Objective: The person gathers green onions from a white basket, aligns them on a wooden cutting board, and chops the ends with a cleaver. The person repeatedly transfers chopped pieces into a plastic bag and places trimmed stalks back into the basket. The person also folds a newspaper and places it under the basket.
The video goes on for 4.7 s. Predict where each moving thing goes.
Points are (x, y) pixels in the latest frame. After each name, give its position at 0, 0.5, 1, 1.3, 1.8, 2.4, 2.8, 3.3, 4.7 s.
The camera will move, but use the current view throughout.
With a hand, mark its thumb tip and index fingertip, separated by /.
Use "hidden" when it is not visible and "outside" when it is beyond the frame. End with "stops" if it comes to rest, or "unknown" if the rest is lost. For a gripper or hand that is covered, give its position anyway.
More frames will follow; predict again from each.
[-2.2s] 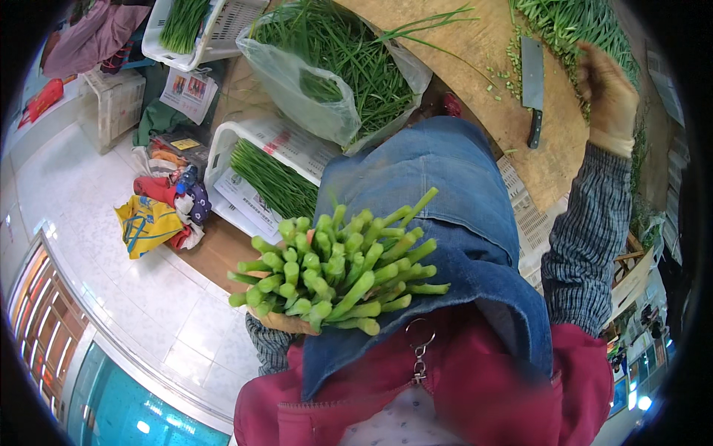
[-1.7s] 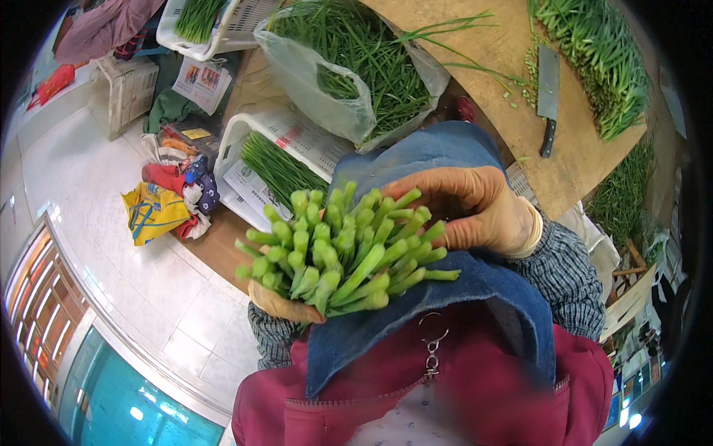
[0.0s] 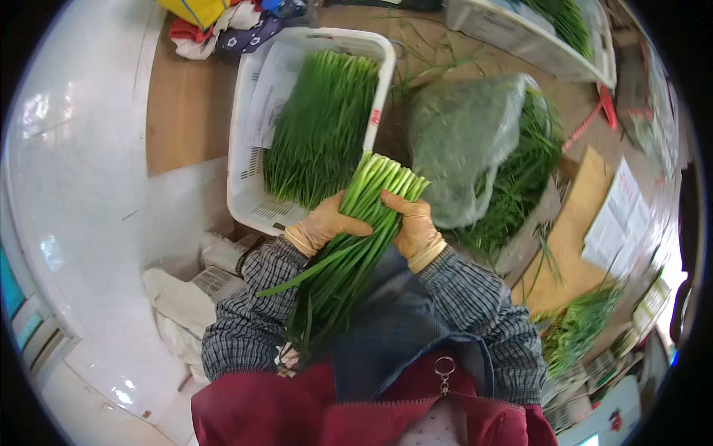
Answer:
bunch of green onions: (351, 240) (284, 116) (269, 109) (269, 105) (264, 104) stops
printed newspaper sheet: (271, 95) (271, 95) (263, 91) (259, 89) (252, 85) (249, 90) (242, 95) (238, 87) hidden
left hand: (370, 231)/(373, 192) (289, 110)/(289, 101) (271, 89)/(261, 83) (262, 89)/(248, 86) (244, 96)/(241, 95) (239, 98)/(237, 95) (233, 103)/(230, 100) (234, 101)/(231, 99) (294, 117)/(272, 100)
right hand: (385, 194)/(381, 180) (292, 90)/(304, 94) (270, 70)/(290, 71) (280, 68)/(292, 66) (281, 99)/(271, 80) (279, 99)/(270, 80) (274, 101)/(266, 82) (272, 101)/(267, 82) (284, 96)/(273, 79)

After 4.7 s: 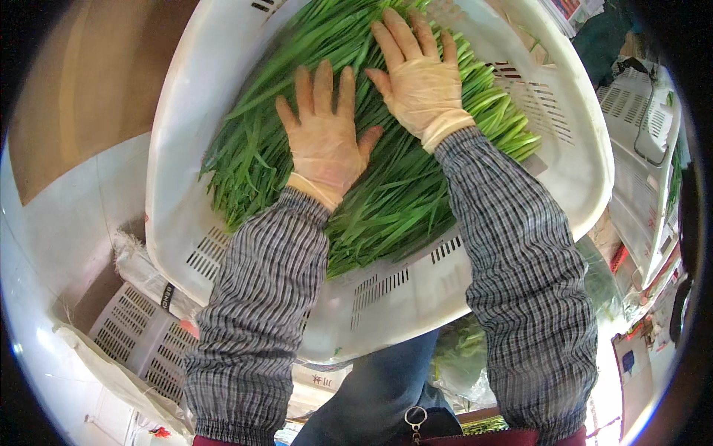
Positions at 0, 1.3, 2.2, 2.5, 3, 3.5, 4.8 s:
left hand: (373, 125)/(352, 68) (480, 343)/(490, 340) (511, 375)/(511, 367) (504, 388)/(506, 378) (501, 393)/(498, 385) (506, 394)/(502, 387) (499, 390)/(516, 377)
right hand: (372, 70)/(377, 25) (488, 373)/(488, 367) (491, 408)/(491, 404) (488, 405)/(483, 401) (498, 394)/(489, 392) (501, 394)/(494, 390) (514, 396)/(513, 386)

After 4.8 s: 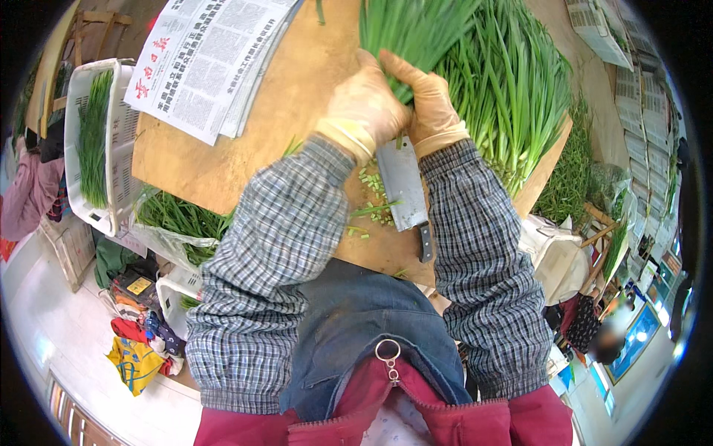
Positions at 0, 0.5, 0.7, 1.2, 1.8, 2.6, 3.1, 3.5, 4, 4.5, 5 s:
bunch of green onions: (410, 47) (286, 110) (284, 185) (297, 207) (373, 199) (393, 94) (389, 139) (397, 187) (337, 187) (238, 193) (239, 193)
left hand: (399, 115)/(359, 67) (323, 220)/(284, 154) (306, 253)/(304, 229) (310, 247)/(310, 223) (323, 258)/(276, 211) (342, 171)/(312, 101) (387, 242)/(350, 164) (342, 229)/(338, 174) (218, 236)/(199, 221) (326, 223)/(330, 204) (283, 217)/(258, 181)
right hand: (387, 59)/(386, 55) (286, 186)/(284, 132) (305, 241)/(297, 215) (315, 262)/(318, 237) (328, 250)/(333, 200) (346, 150)/(351, 106) (366, 216)/(371, 165) (406, 202)/(366, 175) (326, 177)/(297, 164) (269, 223)/(273, 188) (283, 182)/(278, 162)

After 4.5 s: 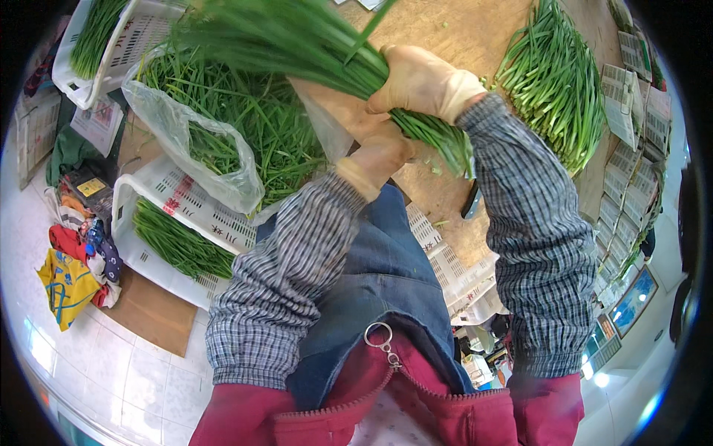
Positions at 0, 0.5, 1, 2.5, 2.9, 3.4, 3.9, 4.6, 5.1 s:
bunch of green onions: (340, 61) (322, 69) (386, 76) (377, 69) (374, 68) (355, 65) (335, 63) (328, 68) (326, 69)
steel cleaver with black handle: (476, 181) (476, 181) (476, 181) (476, 181) (473, 142) (486, 132) (472, 107) (455, 94) (449, 86)
left hand: (430, 136)/(431, 121) (385, 110)/(403, 54) (365, 102)/(393, 37) (422, 117)/(452, 67) (424, 112)/(445, 69) (407, 98)/(419, 52) (402, 98)/(411, 51) stops
right hand: (380, 106)/(389, 75) (383, 79)/(386, 58) (437, 102)/(445, 68) (462, 114)/(467, 109) (464, 186)/(478, 182) (467, 173)/(470, 166) (446, 148)/(453, 146) (438, 147)/(443, 147) (435, 144)/(441, 142)

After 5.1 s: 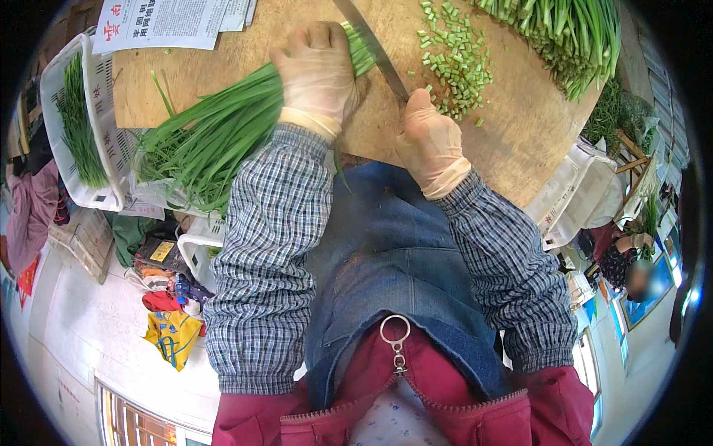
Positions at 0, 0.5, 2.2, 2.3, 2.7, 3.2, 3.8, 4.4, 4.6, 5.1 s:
bunch of green onions: (258, 103) (262, 107) (313, 94) (309, 94) (250, 235) (285, 405) (307, 405) (319, 391) (301, 392) (309, 382)
steel cleaver with black handle: (375, 50) (358, 33) (455, 58) stops
left hand: (355, 71)/(329, 30) (357, 77)/(334, 30) (360, 80)/(330, 29) (360, 80)/(327, 26) (313, 260)/(141, 53) (329, 428)/(291, 361) (335, 419)/(314, 410) (337, 413)/(311, 387) (331, 414)/(286, 384) (334, 405)/(308, 370)
right hand: (406, 114)/(412, 110) (386, 88)/(394, 83) (287, 100)/(314, 46) (278, 104)/(312, 40) (228, 288)/(193, 174) (301, 444)/(247, 414) outside (252, 371)/(254, 360) (328, 211)/(307, 180) outside

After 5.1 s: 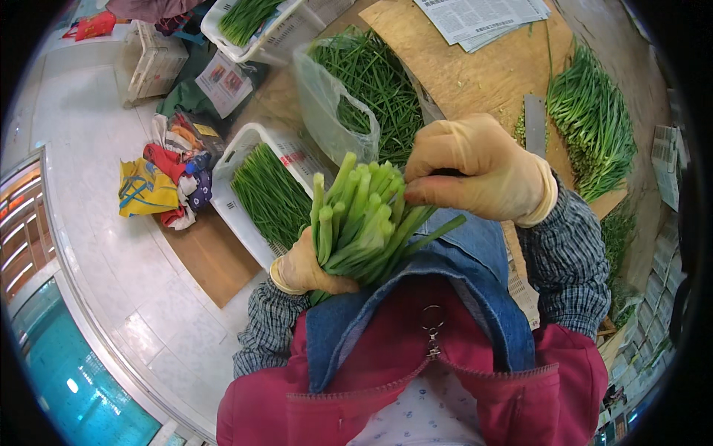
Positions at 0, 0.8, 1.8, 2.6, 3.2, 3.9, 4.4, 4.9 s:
bunch of green onions: (359, 229) (380, 223) (373, 214) (375, 216) (373, 220) (334, 252) (334, 250) (311, 255)
left hand: (358, 278)/(365, 220) (373, 270)/(376, 228) (373, 266)/(374, 221) (377, 268)/(379, 219) (368, 271)/(373, 224) (339, 300)/(329, 253) (342, 299)/(332, 249) (323, 290)/(309, 240)
right hand: (416, 198)/(416, 177) (507, 145)/(495, 128) (441, 156)/(423, 145) (432, 184)/(422, 169) (437, 159)/(418, 143) (416, 88)/(414, 80) (331, 188)/(331, 179) (349, 81)/(343, 64)

